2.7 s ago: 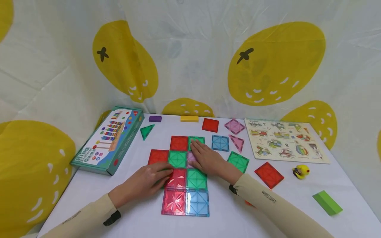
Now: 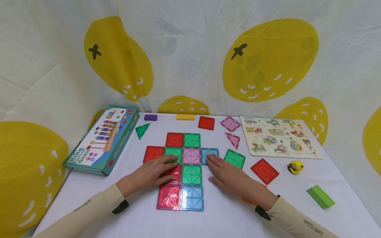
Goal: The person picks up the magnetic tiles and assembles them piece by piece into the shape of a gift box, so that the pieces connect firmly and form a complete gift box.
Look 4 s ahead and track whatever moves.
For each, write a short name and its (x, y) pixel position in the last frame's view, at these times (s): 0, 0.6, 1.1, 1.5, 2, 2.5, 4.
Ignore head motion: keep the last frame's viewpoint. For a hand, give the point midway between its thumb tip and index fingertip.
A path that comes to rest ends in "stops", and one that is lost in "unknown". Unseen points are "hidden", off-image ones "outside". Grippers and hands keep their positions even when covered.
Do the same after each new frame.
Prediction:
green square magnetic tile: (235, 159) (234, 160) (236, 168) (231, 172) (230, 176) (225, 179) (212, 175)
right hand: (211, 170) (232, 168) (234, 176) (229, 182) (228, 188) (224, 191) (212, 187)

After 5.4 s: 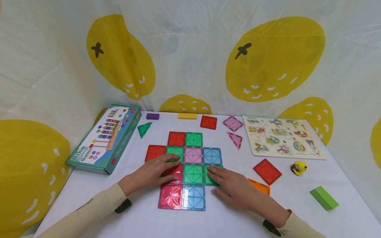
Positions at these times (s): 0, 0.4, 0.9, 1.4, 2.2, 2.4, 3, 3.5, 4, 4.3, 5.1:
left hand: (182, 173) (182, 173) (182, 173) (182, 173) (182, 173) (182, 173) (182, 173) (172, 162) (151, 164) (153, 163) (151, 160)
right hand: (213, 184) (204, 156) (194, 139) (188, 137) (189, 133) (189, 133) (188, 137) stops

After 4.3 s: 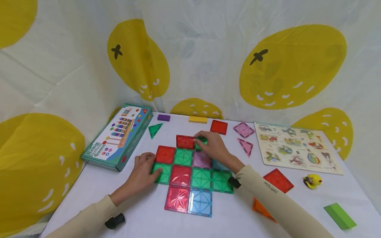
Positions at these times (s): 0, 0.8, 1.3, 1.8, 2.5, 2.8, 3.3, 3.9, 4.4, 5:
red square magnetic tile: (165, 155) (166, 155) (167, 152) (170, 151) (174, 150) stops
green square magnetic tile: (161, 173) (161, 174) (163, 172) (166, 171) (171, 171) stops
left hand: (161, 164) (160, 160) (160, 156) (167, 154) (177, 149) (180, 139) stops
right hand: (197, 140) (197, 141) (197, 142) (197, 142) (198, 142) (198, 142) (198, 141) (230, 157) (233, 163) (232, 158)

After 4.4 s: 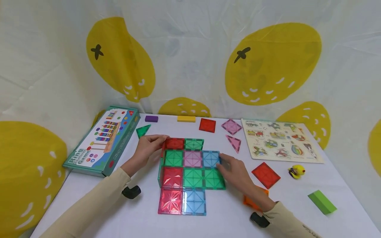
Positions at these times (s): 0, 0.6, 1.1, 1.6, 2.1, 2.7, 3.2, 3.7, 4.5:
blue square magnetic tile: (211, 159) (211, 156) (205, 153) stops
green square magnetic tile: (214, 178) (214, 176) (206, 175) stops
red square magnetic tile: (171, 201) (171, 201) (171, 201) (171, 201) (171, 201) (171, 201) (171, 201) (177, 206) (177, 202)
left hand: (170, 137) (169, 136) (169, 137) (169, 136) (169, 137) (169, 136) (193, 180) (193, 206) (193, 206)
right hand: (222, 160) (222, 156) (209, 153) (209, 152) (209, 148) (204, 138) stops

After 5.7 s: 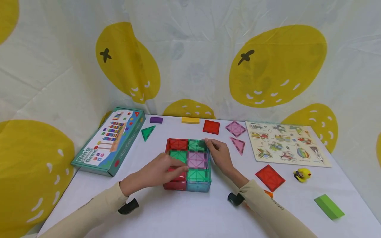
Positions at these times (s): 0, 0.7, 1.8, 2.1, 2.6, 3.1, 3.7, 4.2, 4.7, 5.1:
red square magnetic tile: (211, 127) (211, 127) (211, 127) (211, 127) (211, 128) (211, 130) (211, 128) (199, 133) (184, 145) (177, 147)
left hand: (192, 172) (173, 136) stops
right hand: (208, 141) (208, 140) (210, 132) (215, 128) (212, 127) (212, 131) (211, 129) (199, 133) (183, 147) (176, 150)

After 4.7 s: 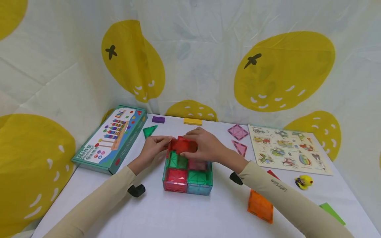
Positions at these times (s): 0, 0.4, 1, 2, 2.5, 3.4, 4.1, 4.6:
red square magnetic tile: (186, 146) (179, 148) stops
right hand: (185, 148) (179, 151) (177, 152) (178, 153) (178, 153) (190, 139) (243, 133) (242, 138)

